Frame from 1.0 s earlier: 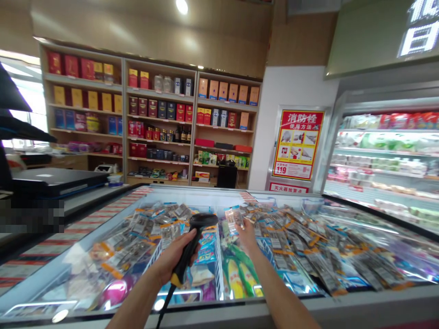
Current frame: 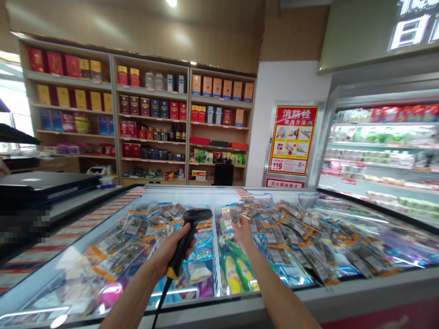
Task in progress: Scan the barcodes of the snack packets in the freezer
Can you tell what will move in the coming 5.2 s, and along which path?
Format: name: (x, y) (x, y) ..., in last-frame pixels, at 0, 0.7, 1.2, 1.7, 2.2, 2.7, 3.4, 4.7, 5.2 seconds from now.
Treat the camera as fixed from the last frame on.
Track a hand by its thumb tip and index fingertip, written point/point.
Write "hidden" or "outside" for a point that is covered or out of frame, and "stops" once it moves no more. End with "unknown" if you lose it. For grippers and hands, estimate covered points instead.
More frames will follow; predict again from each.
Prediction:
black and yellow barcode scanner: (187, 236) (185, 239) (160, 238) (136, 246) (176, 239) (180, 236) (166, 237) (142, 236) (143, 237)
orange-edged snack packet: (232, 218) (231, 216) (224, 214) (194, 217) hidden hidden hidden hidden hidden
orange-edged snack packet: hidden hidden hidden hidden (277, 225) (273, 220) (228, 213) hidden hidden
left hand: (191, 227)/(194, 238) (190, 227)/(194, 236) (165, 227)/(168, 238) (142, 235)/(144, 245) (180, 229)/(182, 238) (184, 226)/(186, 239) (170, 225)/(172, 239) (147, 226)/(152, 233) (147, 229)/(152, 234)

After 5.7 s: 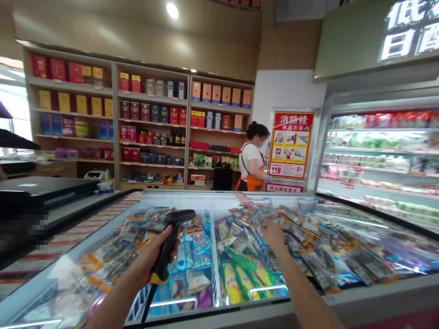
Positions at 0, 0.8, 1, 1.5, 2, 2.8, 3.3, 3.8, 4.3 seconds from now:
black and yellow barcode scanner: (169, 239) (172, 245) (183, 241) (182, 242) (128, 245) (173, 238) (176, 237) (168, 243) (170, 243)
blue-edged snack packet: (261, 220) (225, 219) (225, 220) (225, 221) (204, 212) hidden hidden hidden hidden
small clear snack packet: hidden hidden hidden hidden hidden hidden (245, 231) (226, 219) (225, 219)
left hand: (174, 228)/(178, 236) (180, 233)/(180, 247) (188, 231)/(188, 244) (187, 229)/(189, 240) (135, 235)/(140, 241) (176, 228)/(179, 235) (179, 227)/(183, 235) (172, 231)/(176, 244) (173, 231)/(178, 245)
right hand: (261, 228)/(262, 227) (226, 225)/(227, 220) (226, 225)/(226, 221) (227, 226)/(227, 222) (204, 212)/(203, 211) (245, 227)/(244, 219) (242, 230)/(248, 232) (226, 221)/(227, 215) (226, 220)/(227, 215)

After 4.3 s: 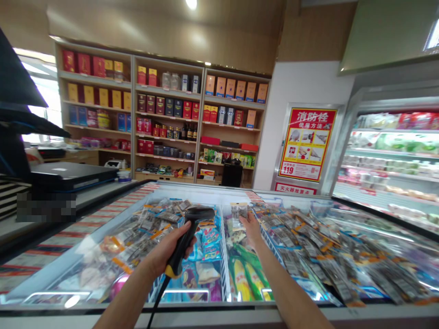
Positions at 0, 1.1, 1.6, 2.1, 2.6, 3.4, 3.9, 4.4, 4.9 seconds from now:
black and yellow barcode scanner: (187, 234) (204, 232) (158, 228) (144, 230) (195, 228) (191, 234) (193, 236) (201, 235) (153, 228)
small clear snack packet: (239, 215) (242, 215) (216, 210) (192, 206) hidden hidden hidden hidden hidden
blue-edged snack packet: hidden hidden hidden hidden hidden (252, 227) (242, 217) (242, 217) (216, 213)
left hand: (190, 223)/(194, 237) (206, 221)/(211, 231) (164, 218)/(166, 228) (150, 222)/(154, 228) (198, 218)/(201, 228) (197, 222)/(197, 235) (196, 223)/(200, 235) (205, 223)/(210, 233) (158, 219)/(162, 226)

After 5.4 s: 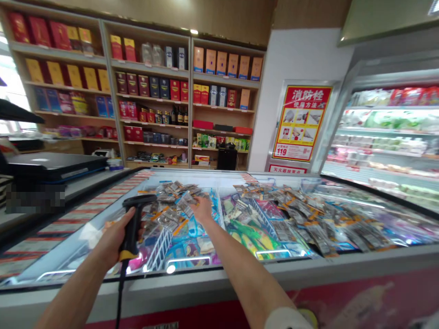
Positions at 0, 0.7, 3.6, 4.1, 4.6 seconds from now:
black and yellow barcode scanner: (133, 220) (202, 213) (269, 190) (260, 198) (259, 200)
orange-edged snack packet: hidden hidden (243, 189) (235, 190) (225, 192)
left hand: (138, 213)/(143, 217) (205, 204)/(207, 213) (241, 187)/(234, 187) unknown
right hand: (192, 204)/(192, 199) (277, 222)/(284, 224) (268, 183)/(266, 187) (256, 190)/(254, 197) (257, 190)/(254, 196)

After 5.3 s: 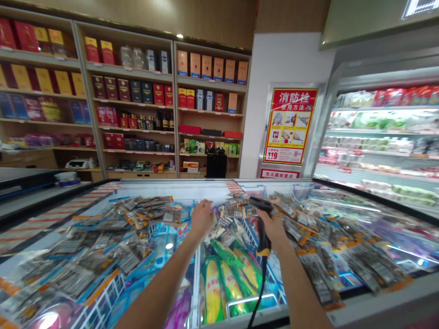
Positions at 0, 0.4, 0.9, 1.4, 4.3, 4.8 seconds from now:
black and yellow barcode scanner: (263, 222) (263, 221) (244, 231) (243, 231) (168, 213) (166, 218)
small clear snack packet: hidden (226, 220) (207, 219) (206, 212) hidden hidden
left hand: (211, 212)/(213, 203) (231, 221)/(231, 222) (208, 224)/(198, 209) (200, 217)/(192, 196) (170, 210)/(174, 216) (165, 210)/(171, 222)
right hand: (257, 209)/(258, 219) (257, 209)/(258, 219) (239, 218)/(238, 225) (238, 218)/(235, 226) (232, 208)/(233, 205) (231, 213)/(237, 212)

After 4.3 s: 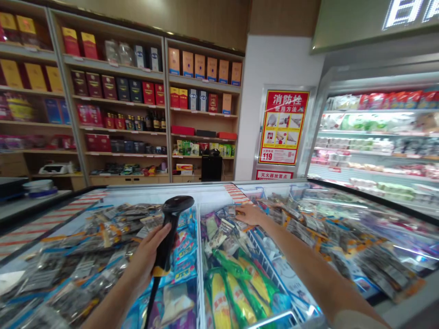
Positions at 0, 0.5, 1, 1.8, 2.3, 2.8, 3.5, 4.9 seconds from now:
black and yellow barcode scanner: (169, 228) (168, 234) (158, 243) (161, 246) (157, 252) (156, 255) (81, 266) (151, 261)
blue-edged snack packet: hidden (237, 217) (223, 214) (224, 213) (224, 216) (219, 218) (191, 220) hidden
left hand: (172, 225)/(176, 231) (167, 225)/(174, 238) (157, 229)/(167, 240) (169, 237)/(169, 250) (166, 244)/(166, 252) (169, 247)/(166, 256) (103, 247)/(103, 257) (161, 249)/(160, 265)
right hand: (236, 214)/(236, 210) (235, 220)/(242, 219) (225, 222)/(223, 218) (229, 222)/(226, 217) (228, 224)/(224, 221) (228, 223)/(222, 221) (196, 221)/(197, 219) (240, 220)/(241, 215)

